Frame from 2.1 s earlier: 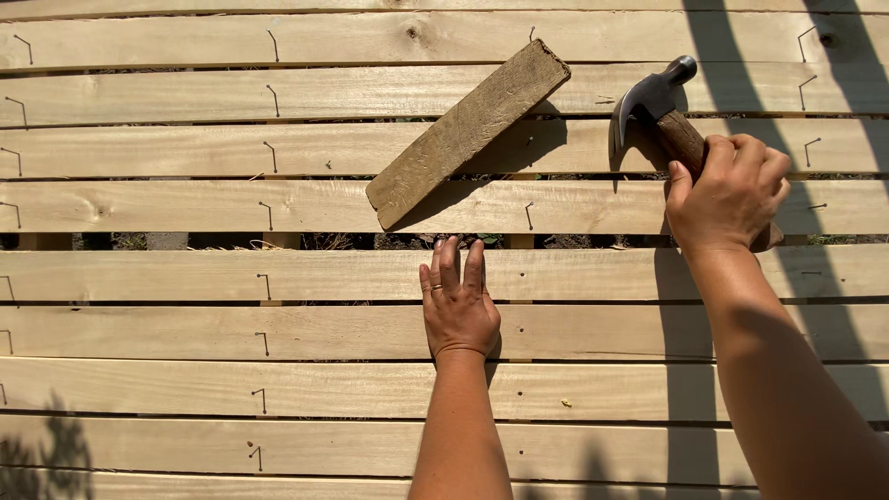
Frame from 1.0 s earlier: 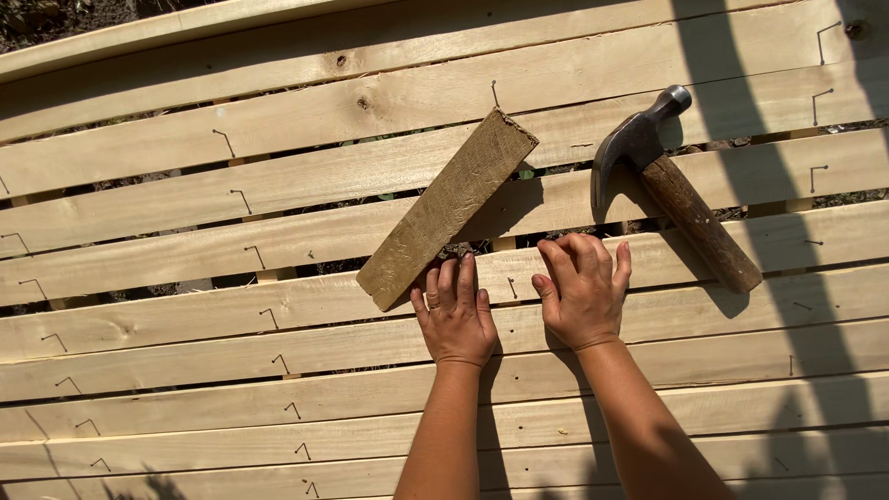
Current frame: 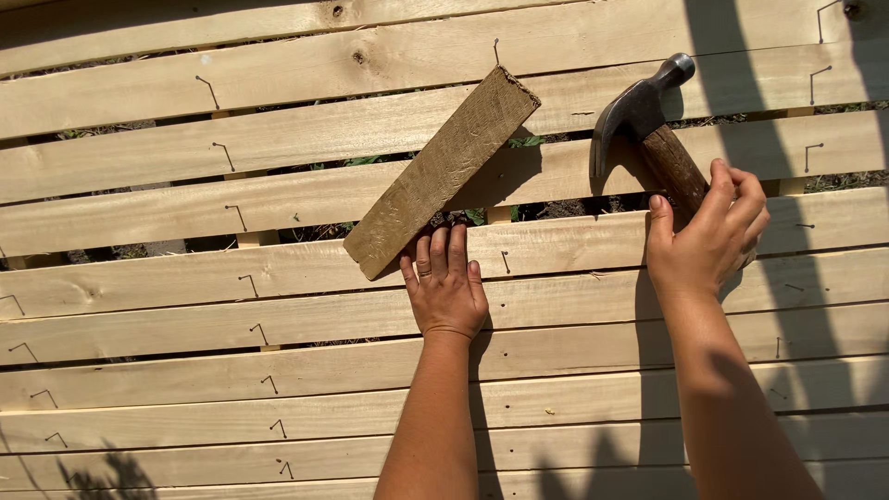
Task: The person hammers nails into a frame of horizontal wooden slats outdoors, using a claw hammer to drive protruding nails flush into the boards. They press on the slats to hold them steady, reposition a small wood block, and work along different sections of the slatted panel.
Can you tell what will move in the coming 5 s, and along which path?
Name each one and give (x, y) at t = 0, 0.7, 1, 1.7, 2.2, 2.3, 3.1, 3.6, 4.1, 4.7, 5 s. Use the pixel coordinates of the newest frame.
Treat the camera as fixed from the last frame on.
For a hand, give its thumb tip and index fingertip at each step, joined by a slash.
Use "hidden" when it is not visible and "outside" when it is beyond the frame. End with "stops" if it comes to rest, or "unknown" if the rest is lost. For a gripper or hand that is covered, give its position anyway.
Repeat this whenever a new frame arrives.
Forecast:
claw hammer with wooden handle: (674, 164) (567, 305) (559, 310) (689, 104) (698, 117) (698, 117) (698, 117) (698, 117) (610, 209) (596, 240) (571, 227)
small brown wood block: (442, 172) (442, 172) (442, 172) (442, 172) (387, 190) (318, 213) (271, 228) stops
left hand: (474, 262)/(458, 221) (476, 260)/(459, 219) (475, 259)/(457, 217) (472, 254)/(456, 214) (396, 214)/(341, 174) (355, 220)/(291, 190) (473, 198)/(450, 164) (473, 201)/(453, 170) (474, 202)/(457, 173) (473, 196)/(458, 168) (471, 196)/(458, 165)
right hand: (658, 204)/(712, 169) (571, 335)/(575, 329) (565, 343)/(574, 333) (670, 155)/(699, 126) (523, 191)/(557, 136) (521, 193)/(553, 141) (526, 204)/(553, 164) (670, 159)/(738, 139) (604, 256)/(596, 267) (580, 295)/(576, 281) (571, 277)/(577, 263)

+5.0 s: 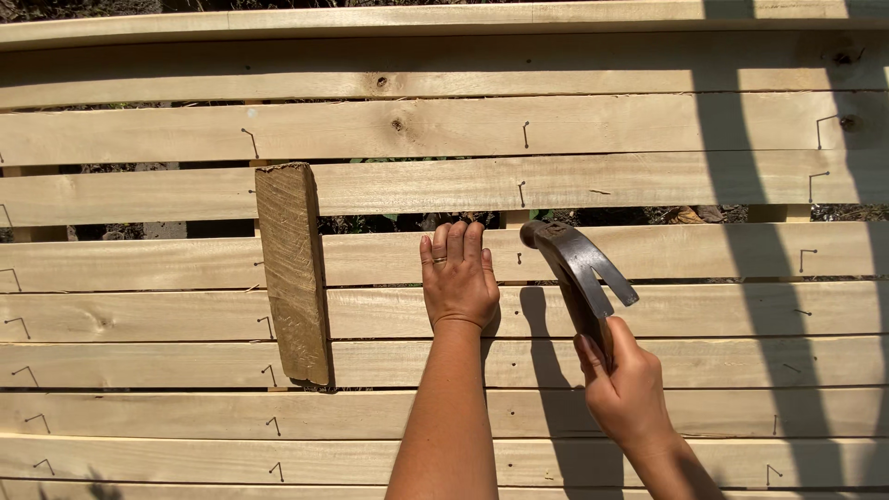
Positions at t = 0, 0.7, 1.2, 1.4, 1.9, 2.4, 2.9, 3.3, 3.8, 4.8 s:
claw hammer with wooden handle: (586, 299) (569, 315) (700, 126) (713, 137) stops
long pale wooden slat: (522, 183) (522, 183) (522, 183) (522, 183) (539, 192) (533, 179) (545, 198) (533, 193) (533, 184) (531, 208)
left hand: (486, 251)/(476, 220) (476, 249)/(464, 203) (477, 250)/(467, 201) (472, 249)/(462, 200) (495, 192)/(481, 153) (487, 220)/(480, 187) (468, 255)/(456, 222) (476, 258)/(463, 222) (485, 231)/(467, 197) (478, 182)/(462, 167)
right hand: (580, 340)/(585, 326) (571, 339)/(588, 329) (691, 161)/(725, 135) (556, 213)/(598, 162) (558, 218)/(586, 181) (554, 233)/(591, 187) (548, 256)/(587, 206) (552, 263)/(588, 216) (556, 245)/(592, 198) (600, 170)/(632, 173)

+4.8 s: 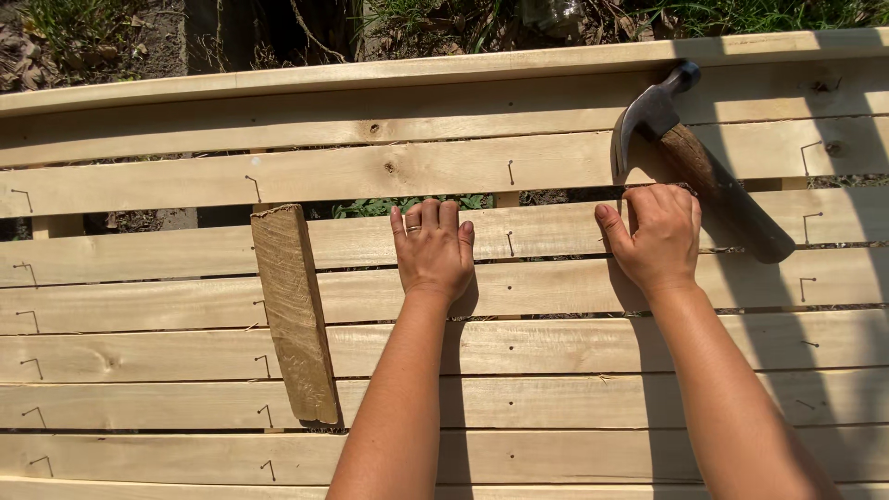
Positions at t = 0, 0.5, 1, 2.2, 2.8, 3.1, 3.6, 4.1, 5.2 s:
claw hammer with wooden handle: (694, 164) (694, 164) (694, 164) (664, 215) (572, 283) (564, 278) (673, 176) (737, 151) (737, 151)
left hand: (471, 215)/(456, 202) (470, 209)/(451, 201) (468, 204)/(458, 206) (469, 212)/(461, 212) (471, 208)/(463, 209) (471, 212)/(463, 212) (469, 213)/(461, 205) (464, 223)/(454, 172) (483, 203)/(451, 161)
right hand: (589, 199)/(621, 201) (588, 193)/(622, 206) (594, 197)/(624, 205) (657, 245)/(661, 257) (576, 311)/(591, 308) (578, 309)/(593, 318) (671, 201)/(701, 199) (532, 189)/(558, 139) (531, 206)/(563, 167)

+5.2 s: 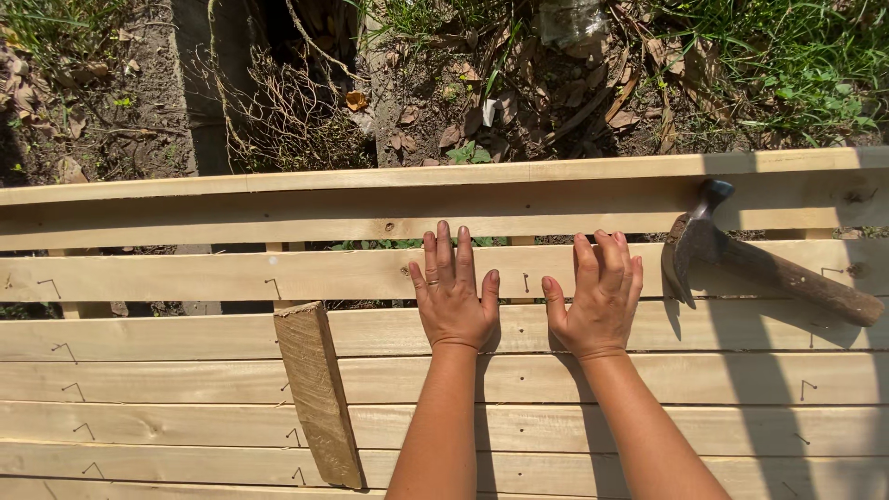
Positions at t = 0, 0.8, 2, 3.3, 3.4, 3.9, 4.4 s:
long pale wooden slat: (525, 271) (526, 268) (531, 248) (534, 239) (535, 239) (531, 241) (528, 263)
left hand: (497, 268)/(465, 225) (478, 279)/(457, 239) (495, 267)/(448, 217) (494, 261)/(453, 219) (494, 262)/(453, 217) (492, 261)/(452, 216) (493, 286)/(453, 239)
right hand: (546, 275)/(581, 238) (547, 269)/(571, 237) (522, 278)/(555, 227) (526, 269)/(574, 218) (525, 270)/(573, 219) (522, 271)/(569, 222) (519, 291)/(568, 239)

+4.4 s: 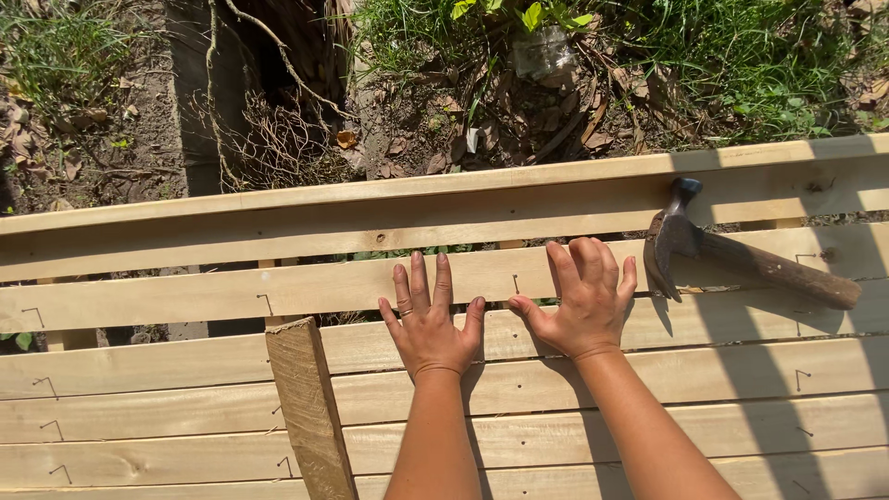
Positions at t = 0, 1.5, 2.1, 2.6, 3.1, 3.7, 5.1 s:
claw hammer with wooden handle: (736, 257) (736, 257) (723, 283) (592, 366) (582, 357) (694, 268) (751, 273)
left hand: (483, 299)/(442, 254) (484, 308)/(457, 271) (487, 302)/(460, 261) (488, 297)/(463, 259) (488, 294)/(458, 257) (485, 296)/(458, 259) (476, 302)/(453, 269)
right hand: (509, 302)/(552, 248) (618, 317)/(622, 283) (690, 288)/(722, 268) (592, 376)/(583, 386) (571, 351)/(572, 369) (684, 279)/(707, 267) (555, 290)/(584, 248)

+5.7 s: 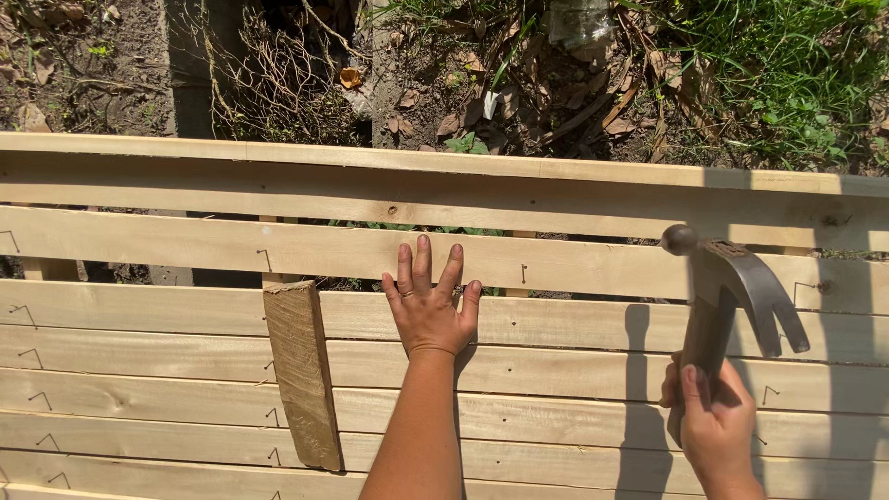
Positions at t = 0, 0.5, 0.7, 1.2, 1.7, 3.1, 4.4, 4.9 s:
claw hammer with wooden handle: (715, 312) (633, 348) (565, 321) (600, 338) (615, 402) outside outside (584, 474)
small brown wood block: (303, 375) (303, 375) (303, 375) (303, 375) (337, 353) (424, 429) (458, 439) (420, 393)
left hand: (479, 281)/(459, 244) (478, 277)/(461, 239) (471, 270)/(462, 233) (458, 259)/(438, 213) (367, 356)/(306, 339) (472, 356)/(416, 352) (454, 436)/(458, 391) (404, 408)/(383, 378)
right hand: (691, 370)/(684, 367) (602, 372)/(596, 354) (568, 351)/(582, 359) (587, 345)/(585, 369) (574, 394)/(582, 409) outside outside (574, 473)/(563, 486)

